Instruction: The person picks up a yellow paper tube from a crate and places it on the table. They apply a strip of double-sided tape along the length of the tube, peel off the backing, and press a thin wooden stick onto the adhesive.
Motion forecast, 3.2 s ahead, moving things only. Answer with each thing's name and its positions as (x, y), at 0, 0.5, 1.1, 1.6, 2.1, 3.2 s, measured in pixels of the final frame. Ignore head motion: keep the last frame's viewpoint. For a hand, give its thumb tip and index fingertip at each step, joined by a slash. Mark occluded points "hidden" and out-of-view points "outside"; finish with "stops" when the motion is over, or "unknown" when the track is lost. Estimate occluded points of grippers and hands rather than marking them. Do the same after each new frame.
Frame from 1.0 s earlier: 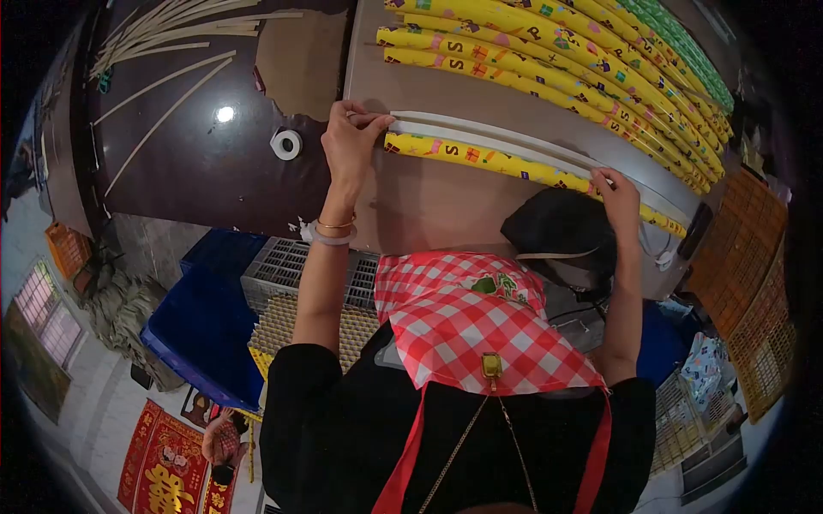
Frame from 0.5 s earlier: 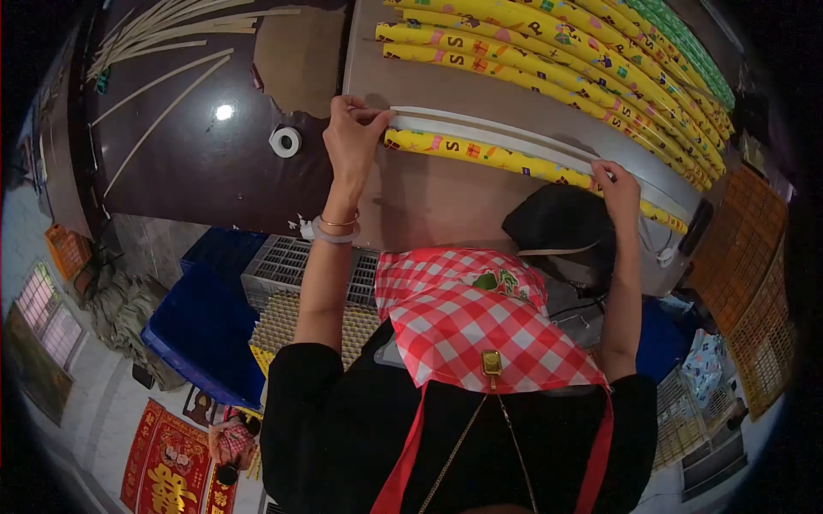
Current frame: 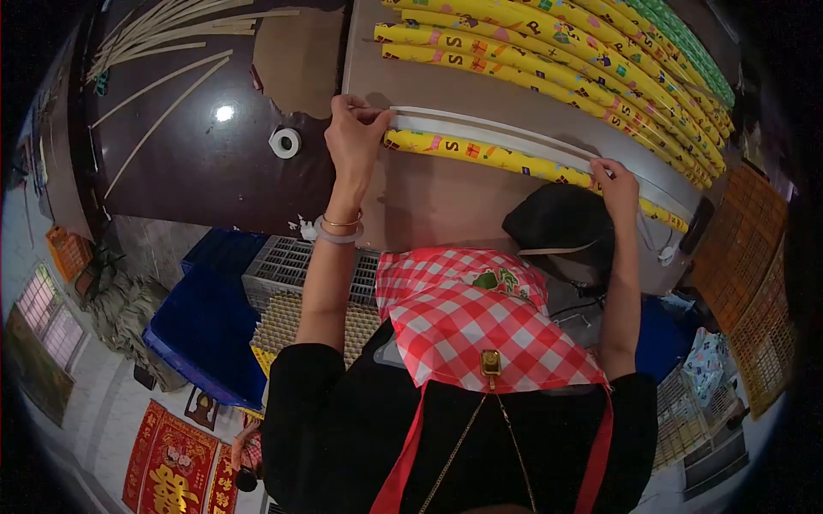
white double-sided tape strip: (496, 125) (495, 125) (502, 128) (506, 128) (505, 128) (527, 136)
right hand: (595, 162)/(599, 162) (593, 162)/(596, 165) (594, 163)/(594, 169) (593, 162)/(595, 166) (592, 161)/(599, 164) (447, 125)/(422, 117)

